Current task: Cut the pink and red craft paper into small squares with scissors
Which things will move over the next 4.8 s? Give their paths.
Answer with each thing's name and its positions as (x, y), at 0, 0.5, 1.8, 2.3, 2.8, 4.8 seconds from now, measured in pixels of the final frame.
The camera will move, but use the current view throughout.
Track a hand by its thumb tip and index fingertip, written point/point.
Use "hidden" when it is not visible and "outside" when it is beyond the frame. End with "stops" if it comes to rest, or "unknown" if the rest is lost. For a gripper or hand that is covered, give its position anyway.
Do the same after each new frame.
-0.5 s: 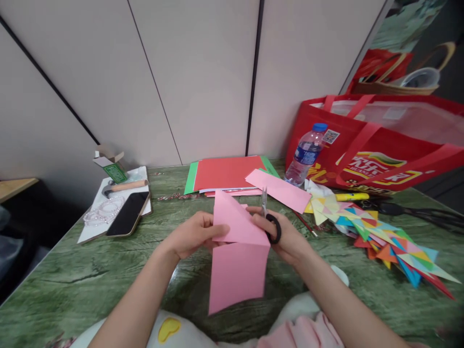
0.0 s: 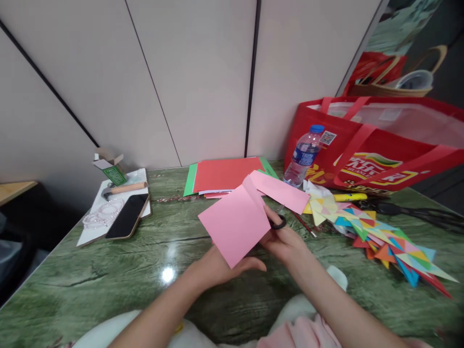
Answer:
black-handled scissors: (276, 221) (256, 234) (244, 248) stops
pink paper sheet: (236, 222) (212, 196) (212, 203) (212, 202) (212, 202) hidden
left hand: (261, 264)/(262, 240) (219, 204)/(217, 196) (221, 217)/(222, 215) unknown
right hand: (260, 207)/(261, 207) (237, 237)/(238, 225) (228, 254)/(227, 247) (228, 257)/(227, 244) (228, 257)/(227, 242) (225, 256)/(231, 247)

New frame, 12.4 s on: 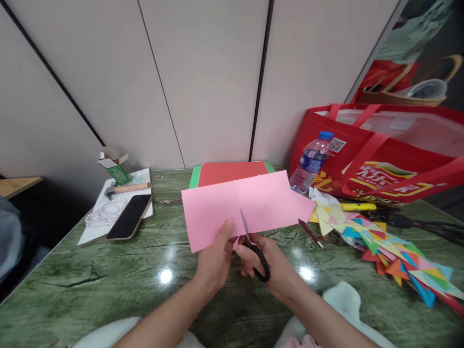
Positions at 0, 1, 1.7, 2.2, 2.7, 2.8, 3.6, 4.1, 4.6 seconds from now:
black-handled scissors: (252, 251) (253, 249) (253, 248) (253, 247) (251, 246) (250, 245) (279, 225) (263, 234) (260, 236)
pink paper sheet: (232, 208) (227, 211) (225, 212) (225, 212) (221, 209) (207, 210) (215, 205) (219, 217) (219, 217)
small pink paper square: hidden hidden hidden hidden hidden (259, 201) (256, 227) (252, 220) (251, 219)
left hand: (236, 221)/(239, 226) (237, 224)/(240, 226) (237, 224)/(235, 222) (237, 224)/(234, 219) (229, 219)/(232, 215) (226, 217)/(234, 213) (221, 218)/(220, 210) (222, 227)/(225, 213) (220, 226)/(224, 213)
right hand: (235, 246)/(238, 250) (231, 250)/(238, 248) (232, 248)/(238, 246) (232, 247)/(240, 246) (232, 246)/(239, 247) (232, 246)/(239, 247) (261, 236)/(265, 227) (276, 239)/(259, 229) (269, 241)/(257, 231)

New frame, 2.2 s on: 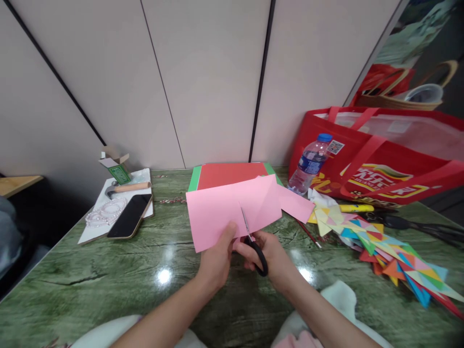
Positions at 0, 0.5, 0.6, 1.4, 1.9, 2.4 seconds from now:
black-handled scissors: (253, 246) (250, 246) (250, 245) (278, 225) (262, 234) (260, 236)
pink paper sheet: (226, 212) (222, 208) (208, 209) (216, 205) (220, 217) (219, 217)
small pink paper square: hidden hidden (258, 202) (256, 227) (251, 220) (251, 220)
left hand: (237, 224)/(234, 220) (229, 219)/(232, 215) (226, 217)/(234, 213) (221, 218)/(221, 211) (222, 227)/(225, 213) (220, 226)/(224, 213)
right hand: (232, 247)/(240, 246) (233, 246)/(238, 247) (232, 246)/(238, 247) (260, 236)/(264, 227) (275, 240)/(258, 230) (269, 241)/(256, 232)

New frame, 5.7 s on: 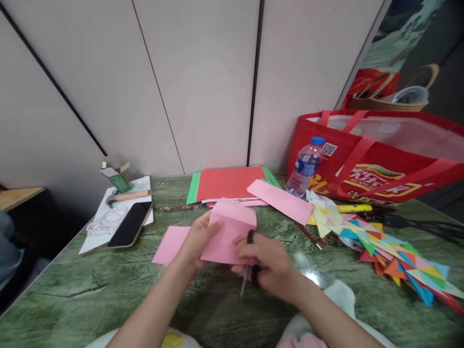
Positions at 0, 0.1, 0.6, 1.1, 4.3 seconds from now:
black-handled scissors: hidden (271, 242) (277, 224) (288, 220) (241, 263)
folded pink paper strip: (228, 232) (228, 228) (226, 253) (250, 206) (215, 210)
left hand: (229, 219)/(227, 211) (226, 219)/(225, 205) (224, 233)/(234, 222) (219, 216)/(221, 208) (228, 219)/(228, 221)

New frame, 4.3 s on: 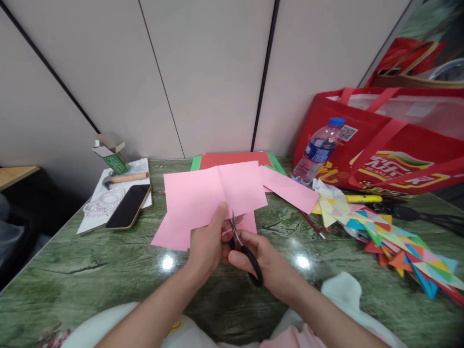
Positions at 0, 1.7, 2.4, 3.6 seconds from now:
left hand: (229, 205)/(228, 207) (229, 210)/(233, 226) (228, 210)/(235, 221) (228, 209)/(234, 216)

